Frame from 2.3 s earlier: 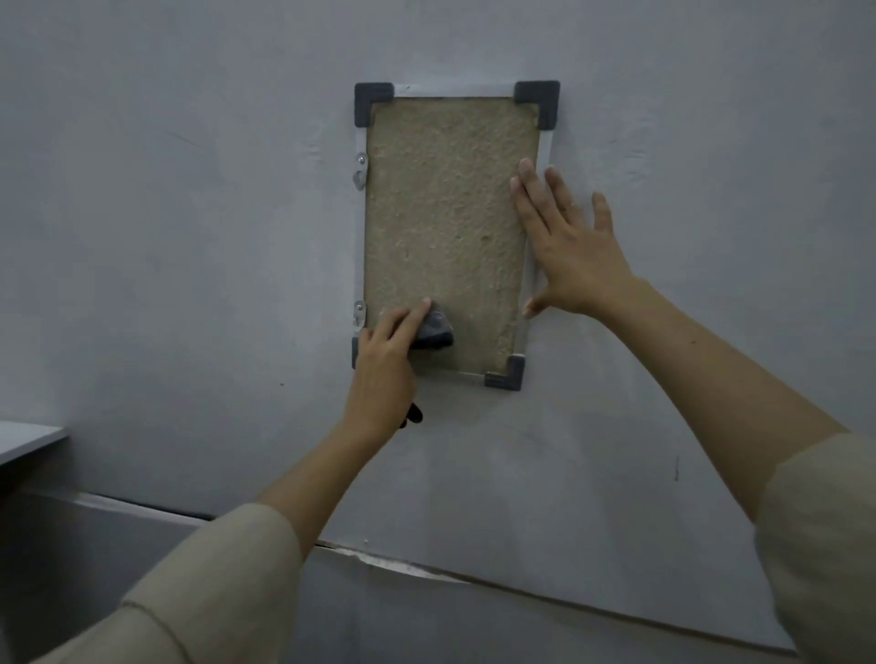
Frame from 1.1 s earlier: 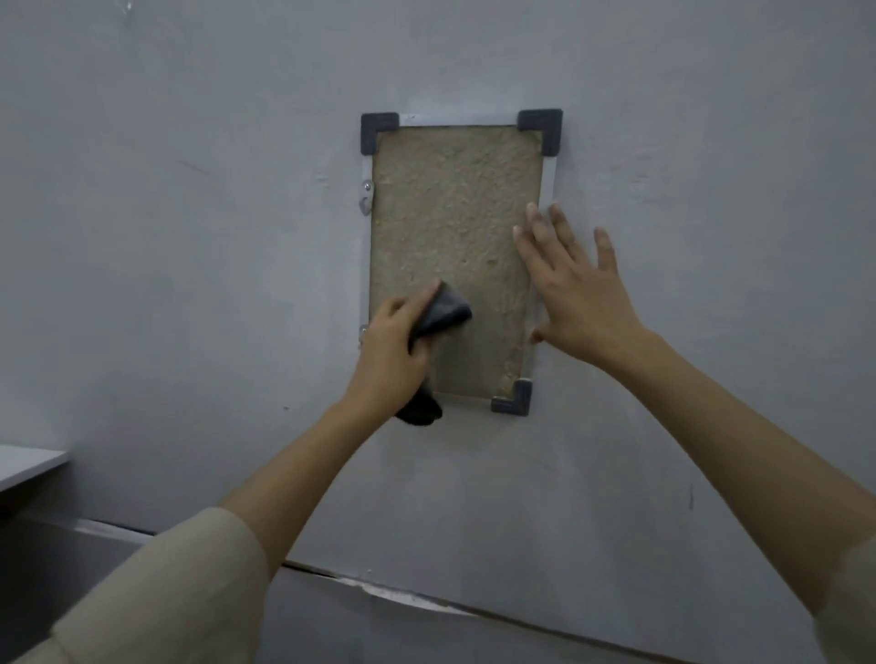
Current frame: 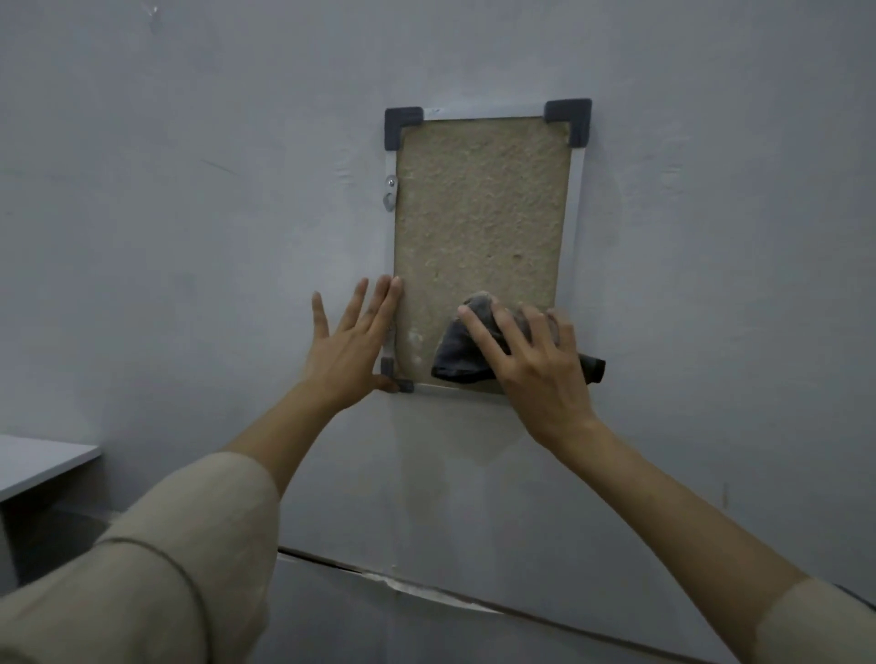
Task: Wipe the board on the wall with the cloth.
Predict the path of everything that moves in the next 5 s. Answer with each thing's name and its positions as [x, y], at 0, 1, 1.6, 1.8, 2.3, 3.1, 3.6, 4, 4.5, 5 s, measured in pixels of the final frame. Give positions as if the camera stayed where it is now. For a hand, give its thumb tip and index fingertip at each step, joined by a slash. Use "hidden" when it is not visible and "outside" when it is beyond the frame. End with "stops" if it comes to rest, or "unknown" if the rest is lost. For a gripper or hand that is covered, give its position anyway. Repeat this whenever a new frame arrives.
dark grey cloth: [479, 345] [445, 326] [424, 403] [424, 334] [416, 378] [419, 372] [423, 397] [414, 363] [421, 384] [461, 417]
left hand: [407, 380]/[390, 275] [406, 378]/[389, 278] [405, 375]/[389, 278] [404, 380]/[390, 279] [404, 372]/[384, 279] [404, 376]/[384, 279] [404, 371]/[385, 279] [402, 377]/[374, 285] [404, 376]/[383, 282] [406, 374]/[385, 280]
right hand: [510, 340]/[470, 309] [471, 330]/[444, 315] [431, 375]/[395, 370] [449, 317]/[419, 306] [442, 377]/[417, 367] [446, 366]/[429, 360] [417, 378]/[409, 376] [431, 353]/[422, 351] [436, 369]/[425, 370] [474, 401]/[462, 406]

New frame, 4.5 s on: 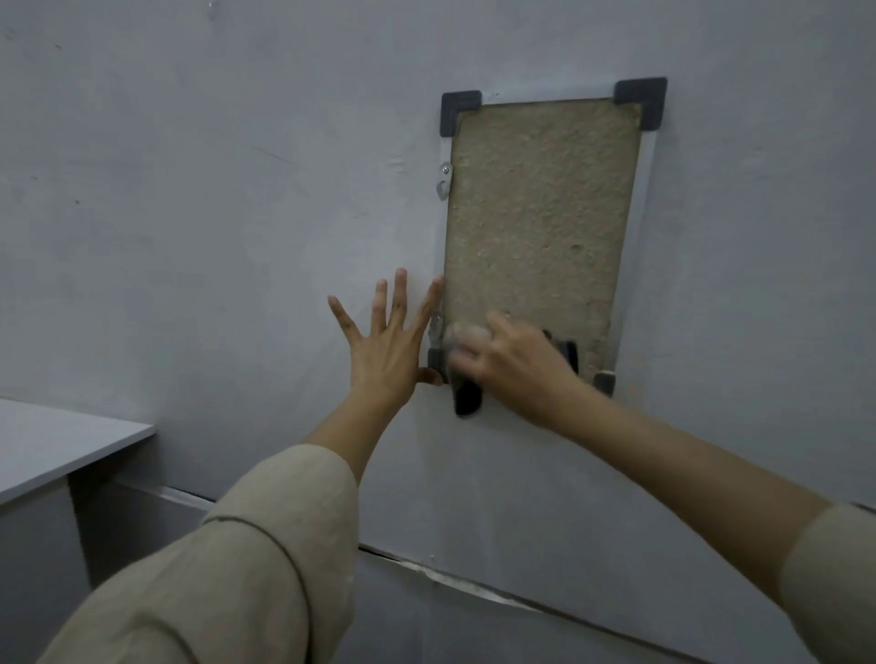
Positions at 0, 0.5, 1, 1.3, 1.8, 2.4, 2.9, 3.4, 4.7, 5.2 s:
dark grey cloth: [468, 376] [509, 412] [570, 388] [601, 254] [536, 386] [491, 348] [480, 332] [478, 375] [468, 353] [508, 412]
right hand: [484, 362]/[472, 362] [524, 396]/[510, 401] [590, 366]/[562, 373] [639, 227]/[601, 225] [546, 366]/[524, 366] [473, 319]/[464, 318] [462, 300]/[446, 294] [488, 358]/[471, 359] [488, 346]/[472, 334] [524, 402]/[504, 402]

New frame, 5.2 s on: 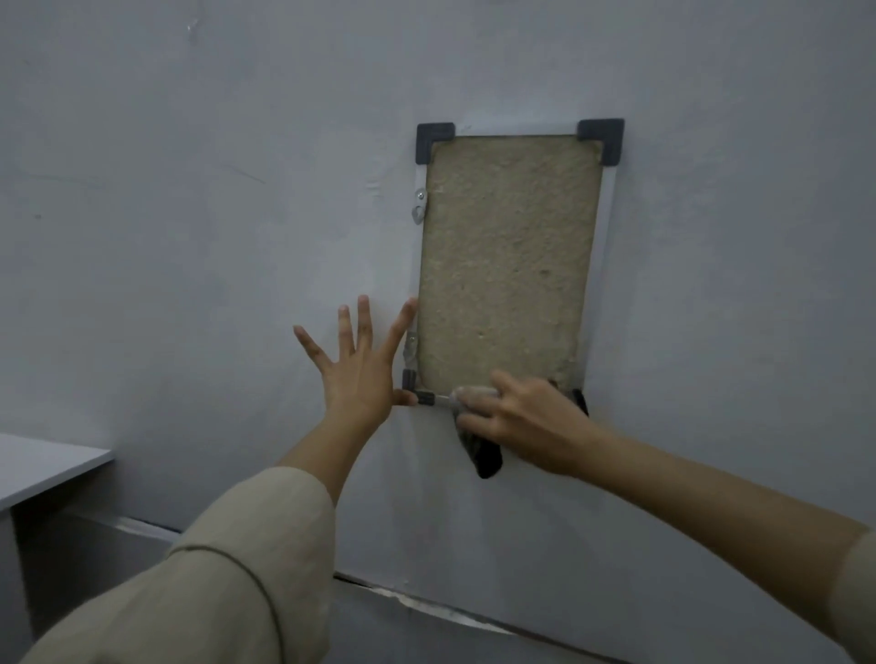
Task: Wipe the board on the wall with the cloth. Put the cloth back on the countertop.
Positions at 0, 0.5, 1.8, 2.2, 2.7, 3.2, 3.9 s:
dark grey cloth: [480, 433] [555, 428] [497, 398] [440, 299] [353, 328] [119, 419] outside
left hand: [423, 387]/[406, 294] [424, 386]/[404, 295] [406, 352]/[401, 302] [422, 267]/[433, 289] [326, 281]/[328, 297] [64, 368]/[61, 377] outside
right hand: [496, 422]/[477, 423] [586, 400]/[545, 410] [528, 393]/[485, 368] [452, 304]/[438, 242] [368, 301]/[376, 288] [169, 369]/[188, 376] [16, 451]/[34, 421]

